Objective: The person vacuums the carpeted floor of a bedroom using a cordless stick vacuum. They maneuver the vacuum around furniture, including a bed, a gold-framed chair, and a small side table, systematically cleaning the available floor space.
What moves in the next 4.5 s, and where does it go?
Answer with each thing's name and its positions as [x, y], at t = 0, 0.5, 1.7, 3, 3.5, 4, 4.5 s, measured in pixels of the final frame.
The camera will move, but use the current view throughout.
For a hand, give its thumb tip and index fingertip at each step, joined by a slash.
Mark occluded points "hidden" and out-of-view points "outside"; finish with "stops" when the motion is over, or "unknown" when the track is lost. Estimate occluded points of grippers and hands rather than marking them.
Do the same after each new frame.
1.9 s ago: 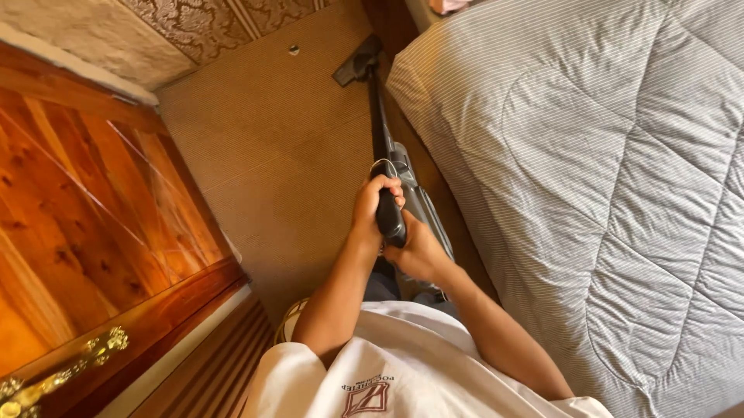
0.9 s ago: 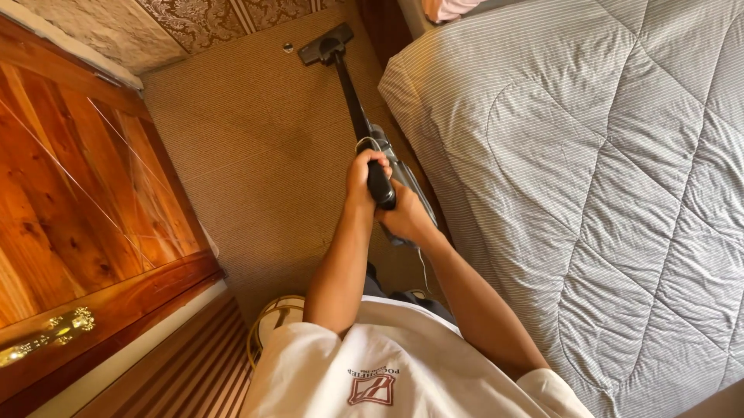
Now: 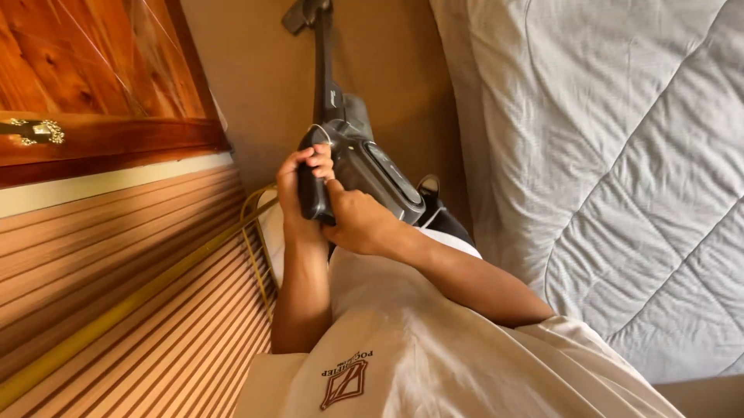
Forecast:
black and grey stick vacuum: [341, 125] [313, 74] [321, 119] [265, 101] [380, 215] [404, 318] [436, 398]
left hand: [312, 155]/[316, 148] [286, 119]/[292, 114] [318, 148]/[316, 145] [295, 106]/[286, 109] [388, 222]/[380, 221] [414, 317]/[407, 312] [449, 398]/[441, 394]
right hand: [325, 231]/[331, 193] [304, 180]/[306, 152] [332, 221]/[340, 193] [307, 178]/[307, 159] [412, 299]/[414, 276] [424, 402]/[425, 374] outside

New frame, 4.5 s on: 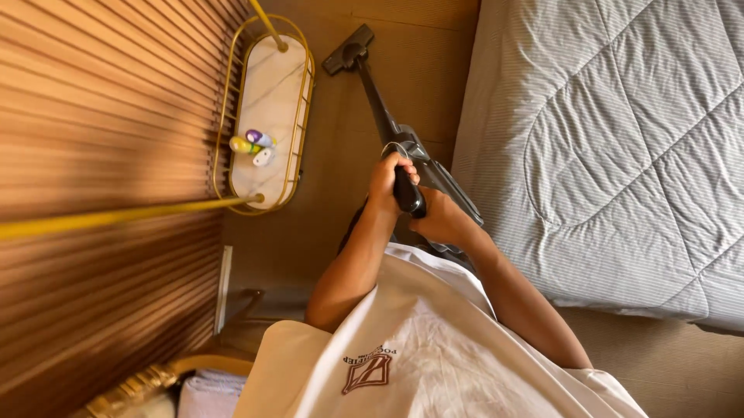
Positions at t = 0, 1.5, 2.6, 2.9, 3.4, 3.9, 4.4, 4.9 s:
black and grey stick vacuum: [401, 140] [418, 237] [454, 236] [481, 254] [502, 299] [487, 338] [415, 337] [349, 340]
left hand: [411, 162]/[403, 160] [450, 253]/[430, 243] [489, 250]/[455, 244] [513, 275]/[481, 263] [539, 310]/[517, 303] [523, 340]/[502, 336] [433, 342]/[427, 341] [372, 345]/[363, 346]
right hand: [408, 225]/[412, 211] [483, 309]/[481, 296] [510, 298]/[506, 286] [537, 333]/[533, 317] [601, 373]/[590, 362] [606, 405]/[597, 399] [505, 389]/[494, 388] [424, 387]/[415, 386]

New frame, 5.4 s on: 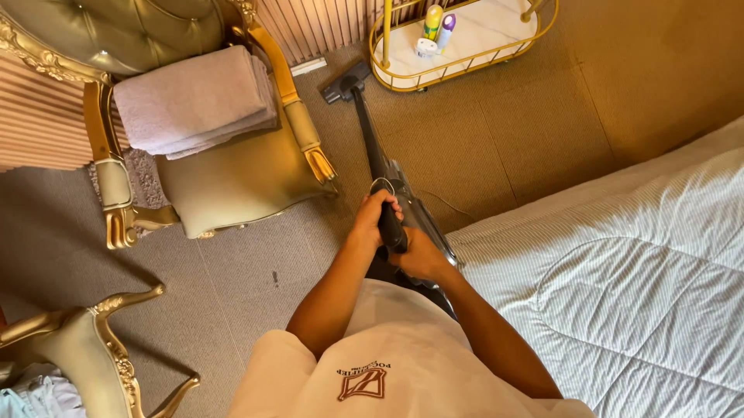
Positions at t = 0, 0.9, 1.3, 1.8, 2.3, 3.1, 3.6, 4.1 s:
black and grey stick vacuum: [388, 176] [389, 168] [382, 181] [391, 185] [389, 173] [402, 176] [399, 188] [398, 189]
left hand: [397, 199]/[387, 195] [399, 187]/[390, 186] [395, 188]/[389, 186] [399, 192]/[400, 198] [409, 184]/[400, 184] [412, 190]/[400, 185] [411, 204]/[397, 194] [408, 209]/[394, 194]
right hand: [394, 258]/[390, 251] [403, 246]/[399, 240] [393, 254]/[396, 253] [401, 252]/[410, 230] [407, 235]/[411, 217] [401, 245]/[409, 223] [400, 255]/[407, 235] [396, 256]/[405, 237]

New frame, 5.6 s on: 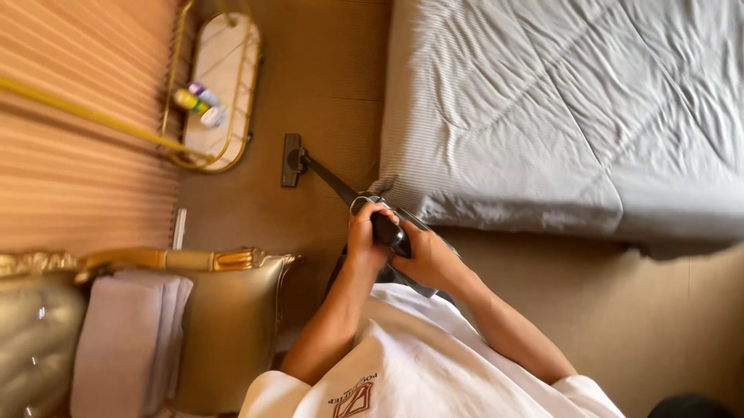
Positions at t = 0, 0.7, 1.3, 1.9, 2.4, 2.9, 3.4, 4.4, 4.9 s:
black and grey stick vacuum: [366, 203] [351, 260] [377, 358] outside outside outside outside outside outside
left hand: [385, 204]/[377, 205] [321, 262]/[345, 244] [364, 345]/[383, 340] outside outside outside outside outside outside
right hand: [391, 262]/[400, 241] [337, 308]/[351, 294] outside/[387, 408] outside outside outside outside outside outside

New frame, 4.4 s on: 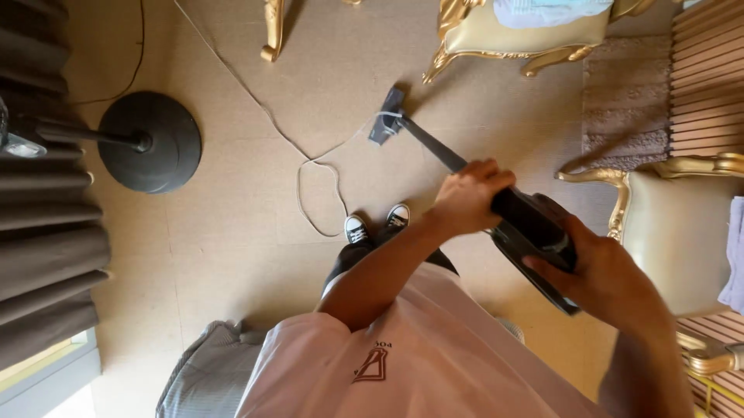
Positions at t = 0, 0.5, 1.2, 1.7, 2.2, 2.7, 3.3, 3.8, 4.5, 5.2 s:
black and grey stick vacuum: [502, 204] [522, 248] [465, 372] [422, 256] [403, 245] [413, 216] [430, 193] [375, 132] [341, 115] [411, 170]
left hand: [501, 215]/[512, 187] [526, 247]/[537, 236] [474, 347]/[507, 334] [457, 291]/[489, 280] [425, 260]/[421, 244] [429, 242]/[423, 239] [447, 221]/[445, 220] [397, 154]/[390, 151] [385, 135]/[375, 127] [445, 181]/[435, 169]
right hand: [529, 262]/[542, 198] [577, 328]/[597, 299] outside [469, 352]/[481, 351] [392, 295]/[397, 285] [424, 294]/[418, 282] [444, 282]/[453, 261] [388, 214]/[394, 194] [379, 190]/[386, 182] [424, 232]/[435, 193]

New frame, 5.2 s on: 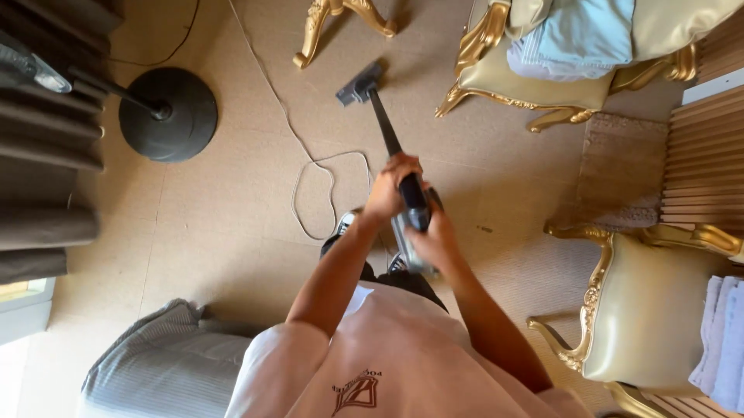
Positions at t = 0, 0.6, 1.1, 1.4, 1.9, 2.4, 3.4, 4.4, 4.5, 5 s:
black and grey stick vacuum: [401, 168] [393, 150] [361, 106] [365, 119] [364, 96] [375, 123] [411, 134] [397, 23] [400, 14] [433, 20]
left hand: [431, 185]/[423, 172] [416, 183]/[407, 173] [389, 136]/[378, 126] [394, 148]/[384, 139] [387, 124]/[381, 106] [401, 152]/[398, 138] [431, 165]/[427, 156] [391, 62]/[385, 48] [399, 52]/[391, 40] [437, 54]/[428, 45]
right hand: [402, 230]/[420, 196] [389, 236]/[400, 209] [362, 174]/[373, 161] [352, 187]/[378, 168] [361, 151]/[383, 121] [368, 184]/[385, 132] [386, 198]/[414, 160] [344, 84]/[365, 44] [349, 76]/[369, 33] [398, 93]/[409, 48]

